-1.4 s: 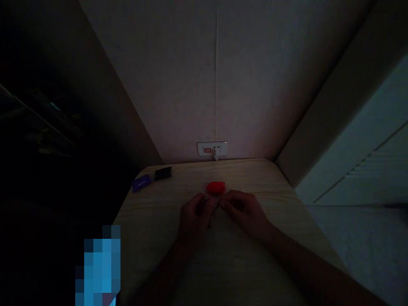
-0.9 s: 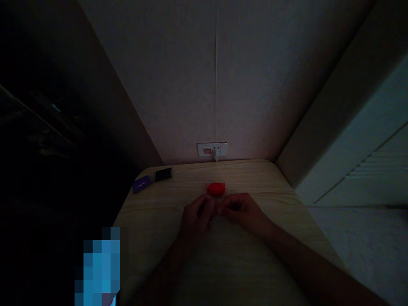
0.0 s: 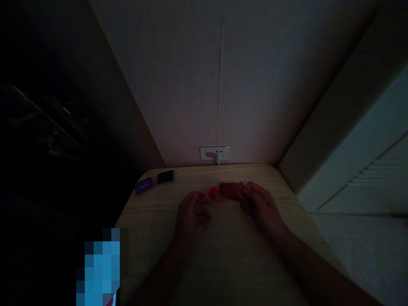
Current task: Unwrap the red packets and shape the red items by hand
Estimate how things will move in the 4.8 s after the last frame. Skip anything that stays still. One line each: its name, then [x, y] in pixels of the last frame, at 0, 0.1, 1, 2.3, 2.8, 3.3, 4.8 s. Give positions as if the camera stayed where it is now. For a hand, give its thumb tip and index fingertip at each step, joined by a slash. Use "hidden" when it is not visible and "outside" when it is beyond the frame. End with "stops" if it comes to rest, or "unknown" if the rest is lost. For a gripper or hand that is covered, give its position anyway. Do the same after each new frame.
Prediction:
dark red packet in clear wrapper: [231, 191] [228, 194] [224, 197] [217, 206] [217, 210] [216, 220] [193, 213]
left hand: [199, 192]/[205, 197] [205, 194]/[206, 198] [213, 200]/[211, 197] [224, 208]/[220, 206] [223, 208]/[221, 208] [216, 202]/[227, 205] [182, 189]/[185, 200]
right hand: [240, 190]/[245, 200] [240, 190]/[244, 199] [235, 195]/[239, 205] [227, 203]/[231, 210] [229, 205]/[231, 212] [227, 205]/[227, 212] [212, 227]/[218, 231]

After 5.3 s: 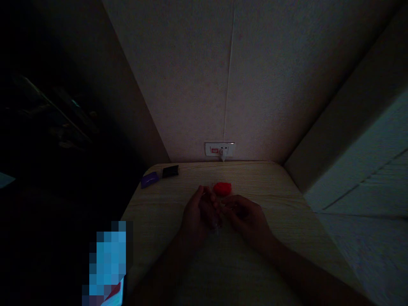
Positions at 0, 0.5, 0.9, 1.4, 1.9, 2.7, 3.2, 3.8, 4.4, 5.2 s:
dark red packet in clear wrapper: [210, 214] [214, 227] [223, 211] [220, 209] [225, 208] [224, 208] [217, 197] [219, 200] [221, 208] [219, 212]
left hand: [205, 185]/[212, 194] [210, 189]/[222, 189] [226, 199]/[229, 206] [219, 193]/[227, 203] [228, 204]/[228, 204] [222, 201]/[220, 200] [222, 196]/[222, 194] [222, 201]/[219, 196] [229, 211]/[229, 202] [222, 211]/[227, 211]
right hand: [221, 208]/[221, 205] [222, 210]/[221, 218] [232, 198]/[234, 207] [234, 196]/[235, 204] [228, 202]/[229, 207] [230, 198]/[224, 214] [224, 207]/[221, 204] [232, 199]/[230, 197] [229, 205]/[226, 202] [227, 221]/[226, 213]

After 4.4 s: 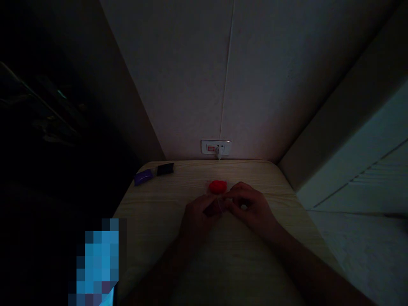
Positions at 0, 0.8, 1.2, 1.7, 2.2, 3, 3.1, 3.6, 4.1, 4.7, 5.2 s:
dark red packet in clear wrapper: [216, 206] [214, 210] [217, 195] [214, 192] [212, 194] [204, 197] [207, 197] [213, 197] [212, 199] [212, 198] [210, 197]
left hand: [224, 209]/[225, 201] [217, 209]/[222, 209] [207, 193]/[208, 184] [203, 187]/[203, 189] [199, 187]/[198, 191] [193, 187]/[193, 193] [195, 188]/[195, 194] [200, 188]/[198, 196] [201, 188]/[204, 187] [202, 188]/[205, 189] [201, 188]/[201, 191]
right hand: [225, 203]/[222, 200] [222, 218]/[221, 211] [226, 203]/[227, 196] [226, 198]/[227, 193] [225, 199]/[226, 205] [216, 214]/[215, 210] [217, 211]/[217, 207] [219, 207]/[218, 195] [221, 205]/[216, 199] [225, 199]/[224, 197] [225, 197]/[220, 192]

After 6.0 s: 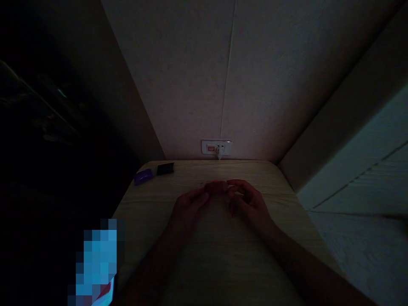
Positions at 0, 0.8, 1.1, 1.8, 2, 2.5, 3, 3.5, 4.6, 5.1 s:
dark red packet in clear wrapper: [215, 188] [215, 189] [215, 192] [213, 192] [211, 191] [213, 195] [211, 200] [218, 204] [222, 218] [216, 197]
left hand: [212, 194]/[210, 191] [210, 191]/[204, 197] [206, 186]/[212, 195] [204, 186]/[199, 205] [204, 186]/[199, 205] [204, 190]/[200, 209] unknown
right hand: [229, 194]/[228, 184] [229, 195]/[229, 192] [221, 202]/[224, 199] [227, 196]/[223, 197] [223, 201]/[219, 192] [221, 203]/[220, 198] [218, 211]/[222, 200] [229, 195]/[228, 204] [224, 205]/[226, 211] [227, 199]/[225, 200]

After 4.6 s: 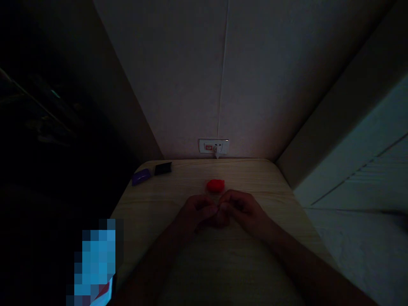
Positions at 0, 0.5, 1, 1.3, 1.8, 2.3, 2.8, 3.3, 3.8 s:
dark red packet in clear wrapper: [219, 216] [213, 195] [214, 197] stops
left hand: [218, 205]/[213, 211] [210, 192]/[210, 190] [213, 201]/[212, 190] [215, 202]/[214, 191] [217, 201]/[218, 191] [214, 201]/[217, 193] [216, 200]/[217, 193] [219, 199]/[225, 195] [218, 201]/[221, 192]
right hand: [220, 203]/[223, 209] [224, 197]/[222, 199] [222, 204]/[216, 198] [223, 201]/[216, 199] [222, 205]/[214, 195] [221, 207]/[212, 197] [219, 207]/[212, 194] [223, 194]/[221, 190] [220, 198]/[225, 199]

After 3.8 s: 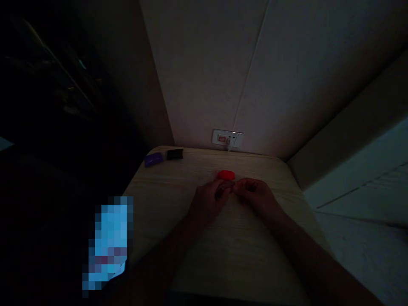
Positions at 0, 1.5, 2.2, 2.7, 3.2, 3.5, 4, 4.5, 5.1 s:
dark red packet in clear wrapper: [225, 189] [222, 186] [222, 187] [222, 190] [225, 192] [228, 196] [220, 188] [222, 184] [232, 175]
left hand: [229, 190]/[232, 183] [214, 174]/[219, 186] [216, 172]/[217, 188] [216, 172]/[218, 190] [222, 178]/[221, 184] [239, 208]/[235, 187] [224, 180]/[225, 187] [220, 177]/[227, 182] [227, 186]/[223, 195]
right hand: [232, 187]/[235, 190] [228, 194]/[228, 183] [239, 185]/[235, 184] [237, 186]/[227, 182] [239, 185]/[235, 194] [235, 185]/[235, 195] [248, 174]/[247, 186] [225, 198]/[227, 211] [234, 186]/[233, 200]

